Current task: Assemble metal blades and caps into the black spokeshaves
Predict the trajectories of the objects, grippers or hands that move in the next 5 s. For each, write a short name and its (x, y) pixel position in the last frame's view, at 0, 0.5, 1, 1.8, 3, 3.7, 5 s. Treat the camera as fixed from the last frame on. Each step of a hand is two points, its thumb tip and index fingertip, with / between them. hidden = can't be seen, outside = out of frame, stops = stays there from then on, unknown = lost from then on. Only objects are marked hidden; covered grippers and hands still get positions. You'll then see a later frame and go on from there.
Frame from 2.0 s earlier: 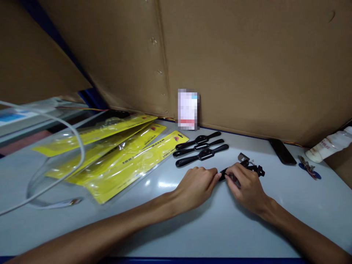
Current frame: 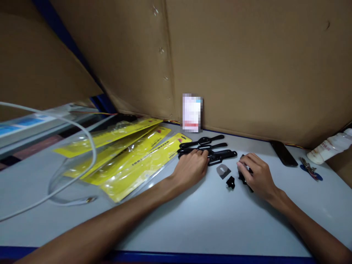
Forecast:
black spokeshave: (215, 158) (215, 159) (215, 159) (216, 161) (212, 159) (215, 161) (224, 165)
slotted metal blade: (223, 171) (223, 171) (223, 171) (223, 171) (223, 171) (223, 171) (237, 175)
black spokeshave cap: (230, 183) (230, 183) (230, 183) (230, 183) (230, 183) (242, 182) hidden
left hand: (207, 159)/(206, 161) (210, 160)/(209, 159) (209, 159)/(209, 158) (221, 179)/(221, 178) (207, 164)/(209, 159) (211, 168)/(217, 159) (225, 164)/(217, 171)
right hand: (239, 163)/(238, 168) (197, 124)/(192, 121) (217, 128)/(213, 125) (254, 161)/(252, 158) (257, 171)/(251, 175) (241, 185)/(237, 185) (236, 181)/(234, 177)

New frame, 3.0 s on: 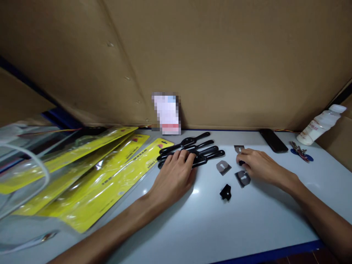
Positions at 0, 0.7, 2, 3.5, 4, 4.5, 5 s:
black spokeshave: (198, 159) (200, 162) (207, 165) (210, 172) (214, 177) stops
slotted metal blade: (223, 167) (223, 167) (226, 172) (208, 169) (212, 174) stops
black spokeshave cap: (225, 192) (231, 179) hidden (230, 169) stops
left hand: (193, 166)/(195, 160) (197, 169)/(204, 158) (209, 164)/(202, 173) (213, 170)/(205, 182) (216, 175)/(207, 188) (216, 174)/(205, 186) (215, 173)/(206, 187)
right hand: (247, 163)/(242, 168) (232, 181)/(227, 182) (227, 178)/(224, 174) (240, 150)/(241, 153) (245, 167)/(246, 167) (254, 166)/(255, 166) (253, 173)/(256, 174)

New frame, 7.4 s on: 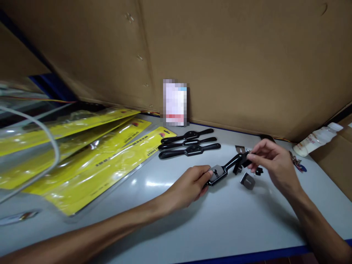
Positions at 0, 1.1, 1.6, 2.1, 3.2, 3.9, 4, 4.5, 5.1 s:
black spokeshave: (217, 175) (219, 177) (217, 175) (217, 175) (218, 181) stops
slotted metal blade: (216, 172) (218, 179) (218, 176) (218, 176) hidden hidden hidden hidden hidden
black spokeshave cap: (246, 161) (218, 175) (216, 172) (216, 172) (218, 180) stops
left hand: (215, 172)/(208, 186) (219, 172)/(210, 189) (220, 175)/(207, 188) (221, 178)/(206, 189) (219, 180)/(209, 190) stops
right hand: (246, 155)/(253, 154) (219, 168)/(215, 172) (265, 144)/(265, 148) (255, 173)/(254, 175) (219, 173)/(219, 179) (222, 171)/(217, 173) (219, 174)/(215, 172) (219, 175)/(213, 180) (219, 180)/(214, 175)

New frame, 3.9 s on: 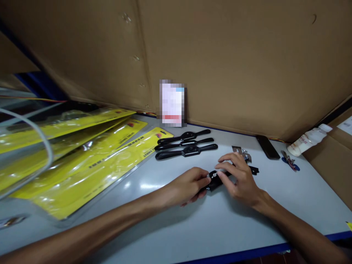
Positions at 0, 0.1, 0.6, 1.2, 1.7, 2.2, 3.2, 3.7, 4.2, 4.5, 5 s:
right hand: (219, 171)/(215, 173) (217, 174)/(213, 173) (216, 175)/(210, 180) (216, 180)/(211, 175) (219, 174)/(213, 179) (215, 179)/(212, 184) (220, 169)/(212, 171) (218, 171)/(218, 180) (216, 180)/(217, 189) (217, 177)/(219, 187) (216, 178)/(212, 182)

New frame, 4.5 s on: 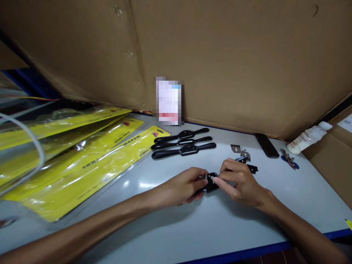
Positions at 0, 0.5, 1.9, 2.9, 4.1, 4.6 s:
black spokeshave: (212, 182) (213, 182) (248, 142) stops
black spokeshave: (188, 150) (188, 150) (191, 149) (190, 154) (207, 164) (208, 166)
black spokeshave cap: (212, 180) (212, 180) (248, 141) stops
small silver screw: (212, 178) hidden (247, 139) hidden hidden hidden
left hand: (215, 182)/(205, 188) (215, 182)/(211, 185) (194, 153)/(196, 147) (190, 158)/(189, 155) (215, 168)/(199, 175) (211, 163)/(200, 177)
right hand: (215, 176)/(217, 186) (213, 177)/(210, 181) (252, 139)/(251, 151) (244, 151)/(243, 154) (244, 165)/(244, 158) (246, 152)/(251, 155)

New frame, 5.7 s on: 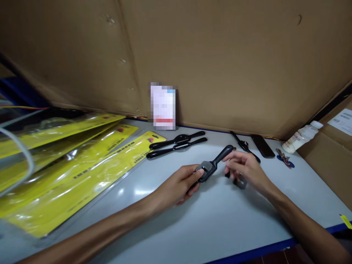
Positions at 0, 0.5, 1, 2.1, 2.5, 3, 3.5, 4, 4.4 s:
black spokeshave: (207, 171) (206, 173) (207, 172) (207, 172) (207, 177) (208, 176) (207, 175) (208, 176) (210, 178)
slotted metal blade: (205, 169) (206, 171) (205, 169) (206, 170) (207, 170) (207, 172) (208, 175) (209, 175) hidden
black spokeshave cap: (248, 171) (248, 171) (248, 171) (254, 173) (209, 176) (208, 173) (204, 171) (206, 171) (209, 176)
left hand: (211, 171)/(198, 181) (213, 171)/(197, 183) (212, 174)/(196, 181) (210, 172)/(197, 183) (210, 171)/(203, 186) (214, 175)/(200, 184) (212, 176)/(197, 184) (209, 175)/(197, 187) (210, 178)/(201, 189)
right hand: (225, 164)/(223, 163) (238, 152)/(238, 150) (242, 155)/(239, 157) (249, 170)/(241, 167) (211, 173)/(216, 173) (226, 157)/(226, 162) (240, 157)/(240, 157) (244, 154)/(239, 152) (221, 165)/(219, 168)

